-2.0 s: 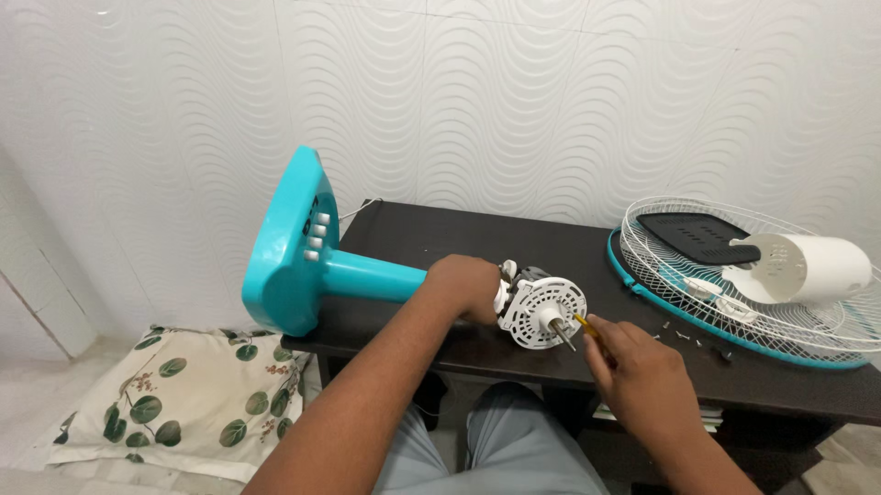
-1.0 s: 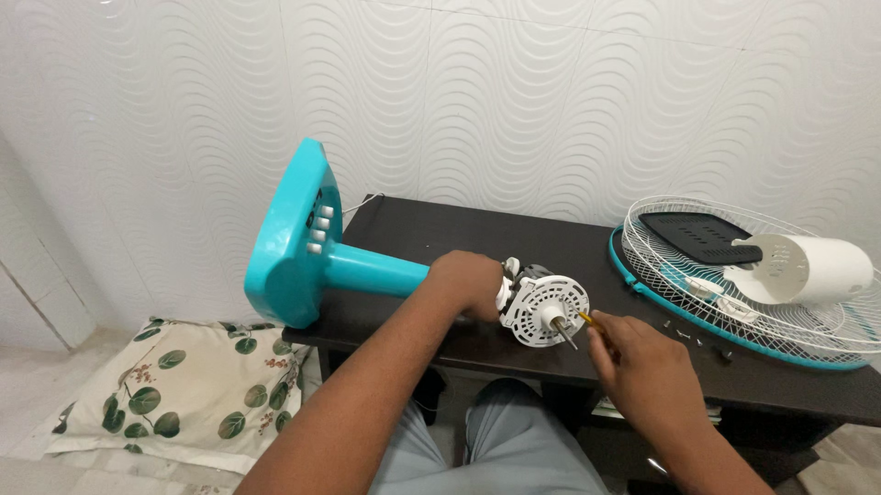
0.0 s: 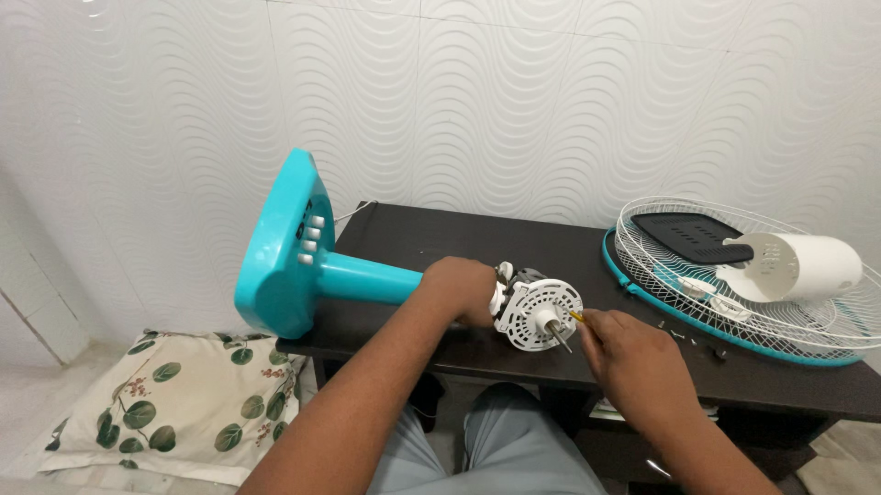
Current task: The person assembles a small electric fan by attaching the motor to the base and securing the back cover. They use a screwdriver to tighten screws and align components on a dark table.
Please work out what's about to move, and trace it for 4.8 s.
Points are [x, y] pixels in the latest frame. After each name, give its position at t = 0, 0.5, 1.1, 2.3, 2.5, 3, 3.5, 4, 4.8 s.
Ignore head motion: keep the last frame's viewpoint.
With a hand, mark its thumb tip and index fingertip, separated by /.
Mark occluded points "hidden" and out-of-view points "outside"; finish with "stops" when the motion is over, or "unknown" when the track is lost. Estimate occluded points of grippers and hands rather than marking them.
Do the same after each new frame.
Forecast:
teal fan base with motor: [359, 279] [361, 279] [354, 278] [352, 264] [353, 264] [352, 261] [356, 263] [357, 264] [378, 277]
yellow screwdriver: [578, 318] [577, 313] [570, 316] [607, 328] stops
left hand: [481, 318]/[476, 305] [481, 316]/[478, 301] [475, 314]/[474, 300] [472, 307]/[464, 297] [470, 308]/[462, 296] [467, 308]/[459, 296] [469, 308]/[464, 295] [472, 306]/[467, 292] [491, 304]/[485, 284]
right hand: [578, 332]/[586, 318] [586, 334]/[587, 314] [576, 333]/[580, 327] [668, 316]/[671, 306] [673, 326]/[676, 313] [669, 332]/[671, 326] [673, 325]/[678, 324] stops

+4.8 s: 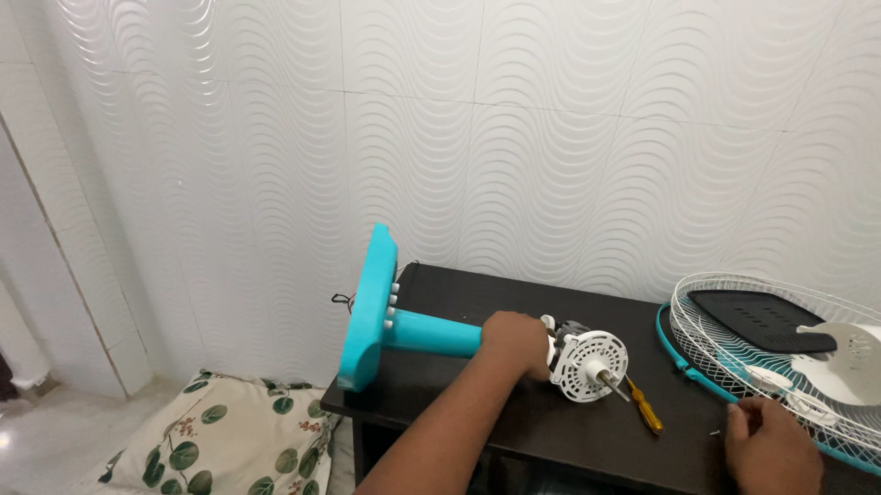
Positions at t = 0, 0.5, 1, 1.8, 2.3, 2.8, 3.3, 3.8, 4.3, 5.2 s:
left hand: [536, 373]/[531, 351] [535, 392]/[532, 351] [579, 359]/[532, 343] [583, 356]/[535, 352] [587, 354]/[537, 351] [589, 344]/[544, 347] [588, 339]/[544, 353] [587, 342]/[538, 356] [587, 340]/[535, 361] [563, 355]/[542, 346]
right hand: [735, 416]/[747, 419] [733, 422]/[742, 416] [731, 414]/[740, 414] [581, 376]/[591, 365] [576, 378]/[583, 367] stops

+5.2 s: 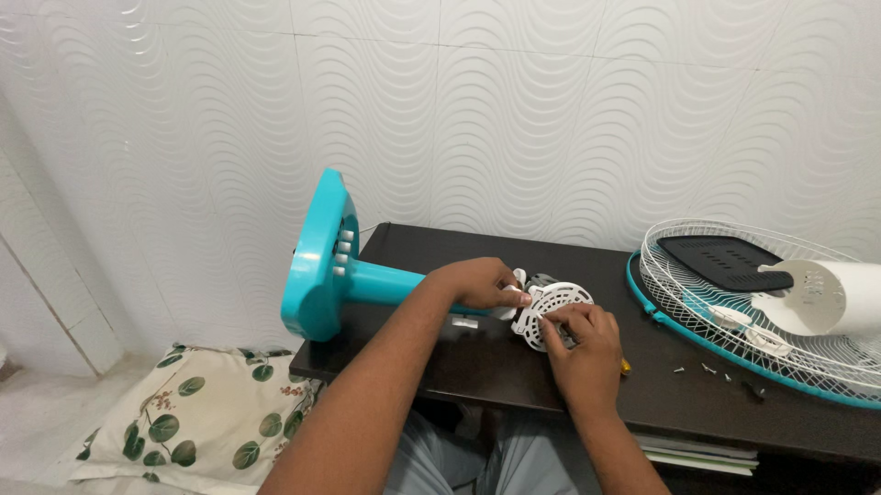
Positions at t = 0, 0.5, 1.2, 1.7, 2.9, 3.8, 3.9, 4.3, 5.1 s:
left hand: [531, 305]/[511, 298] [535, 298]/[513, 297] [538, 293]/[514, 297] [538, 293]/[513, 299] [539, 293]/[514, 299] [539, 293]/[515, 299] [538, 293]/[512, 301] [536, 303]/[509, 284] outside

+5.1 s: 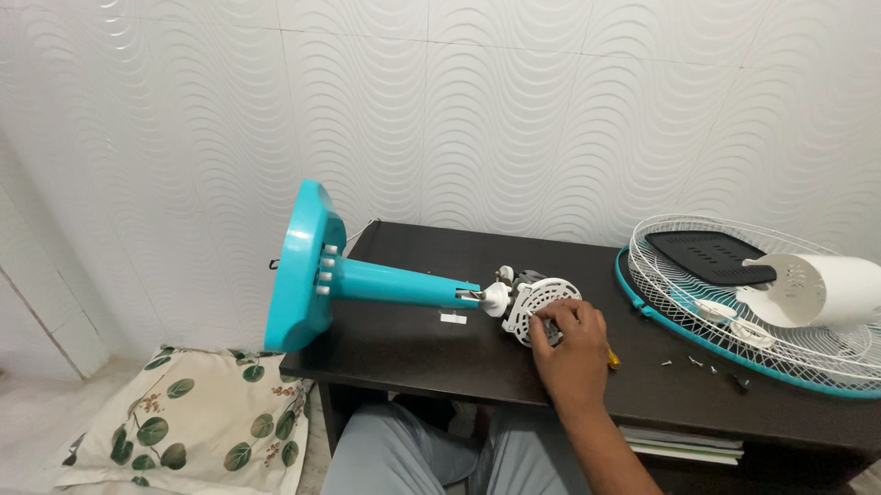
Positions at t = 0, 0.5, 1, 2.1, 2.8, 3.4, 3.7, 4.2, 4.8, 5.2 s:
yellow screwdriver: [613, 359] [613, 359] [613, 359] [592, 324] [599, 315] [584, 342] [588, 337] [574, 322] [567, 324] [569, 333]
left hand: outside [481, 490]/[472, 494] [489, 472]/[483, 475] [535, 303]/[480, 299] [535, 298]/[483, 294] stops
right hand: [533, 322]/[541, 317] [532, 321]/[540, 317] [540, 322]/[548, 315] [594, 334]/[605, 327] [591, 328]/[602, 319] [577, 341]/[586, 324] [584, 339]/[593, 325] [564, 312]/[576, 316] [556, 320]/[566, 315] [555, 319]/[569, 326]

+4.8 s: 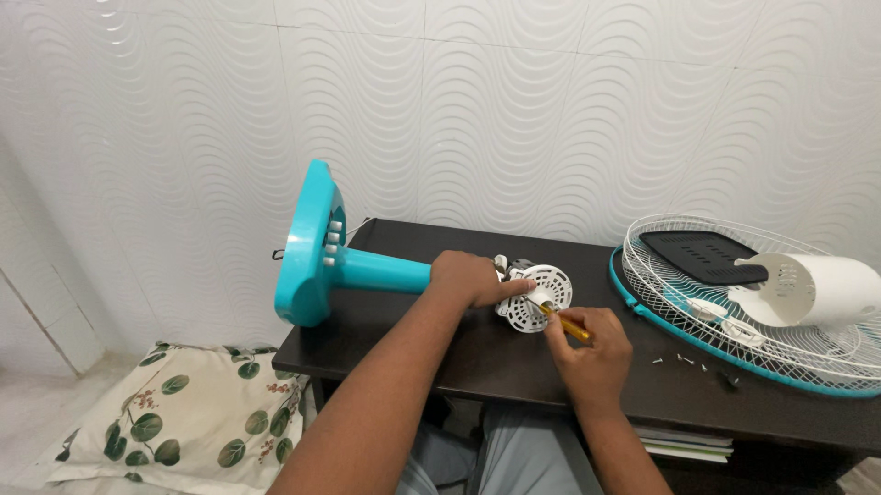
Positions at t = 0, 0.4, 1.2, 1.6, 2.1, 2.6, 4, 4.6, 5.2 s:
right hand: [553, 317]/[563, 313] [551, 316]/[565, 323] [572, 309]/[573, 309] [569, 320]/[577, 310] [558, 312]/[571, 330] [553, 320]/[563, 319] [560, 312]/[580, 309] [563, 319]/[574, 303] [556, 322]/[566, 313]

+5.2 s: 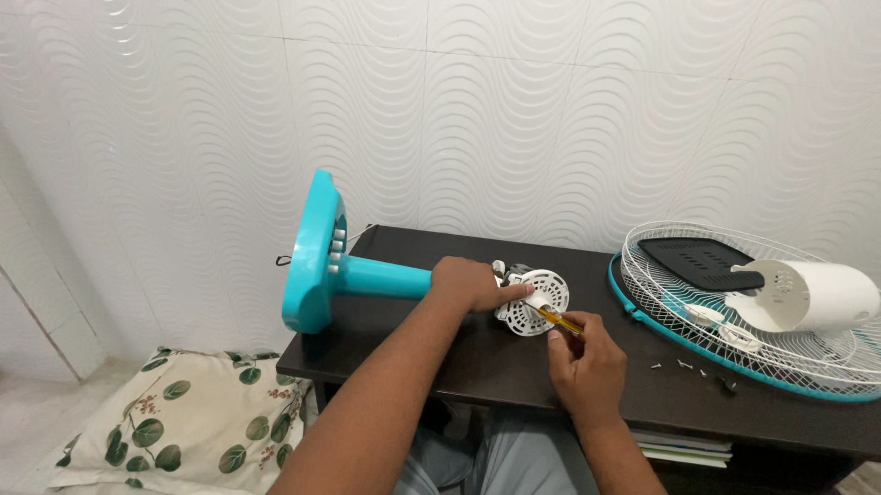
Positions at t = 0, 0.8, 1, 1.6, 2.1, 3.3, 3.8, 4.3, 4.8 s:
left hand: [532, 295]/[483, 294] [531, 294]/[483, 292] [532, 293]/[484, 292] [532, 293]/[484, 292] [532, 293]/[483, 293] [519, 299]/[467, 305] [522, 289]/[473, 302] [524, 295]/[479, 295] [524, 297]/[478, 294]

